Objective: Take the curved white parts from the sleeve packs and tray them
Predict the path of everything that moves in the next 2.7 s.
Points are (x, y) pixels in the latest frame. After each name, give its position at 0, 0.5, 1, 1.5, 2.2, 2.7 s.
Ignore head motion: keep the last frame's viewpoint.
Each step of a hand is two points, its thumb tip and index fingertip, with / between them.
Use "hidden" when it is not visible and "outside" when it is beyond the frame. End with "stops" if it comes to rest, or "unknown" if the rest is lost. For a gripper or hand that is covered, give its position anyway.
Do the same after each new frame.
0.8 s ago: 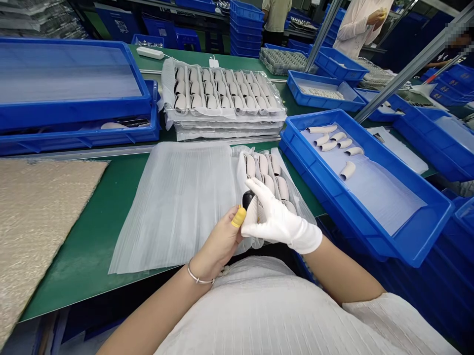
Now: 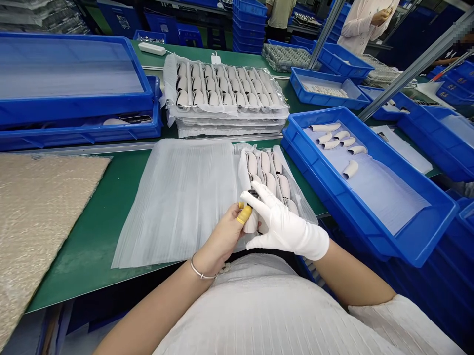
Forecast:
left hand: (254, 204)/(252, 209) (259, 206)/(255, 209) (248, 207)/(255, 221) (245, 206)/(258, 212) (253, 208)/(257, 210) (256, 207)/(255, 221)
right hand: (246, 244)/(244, 193) (247, 232)/(242, 202) (248, 243)/(246, 193) (247, 233)/(245, 196) (258, 192)/(258, 194) (253, 195)/(259, 204)

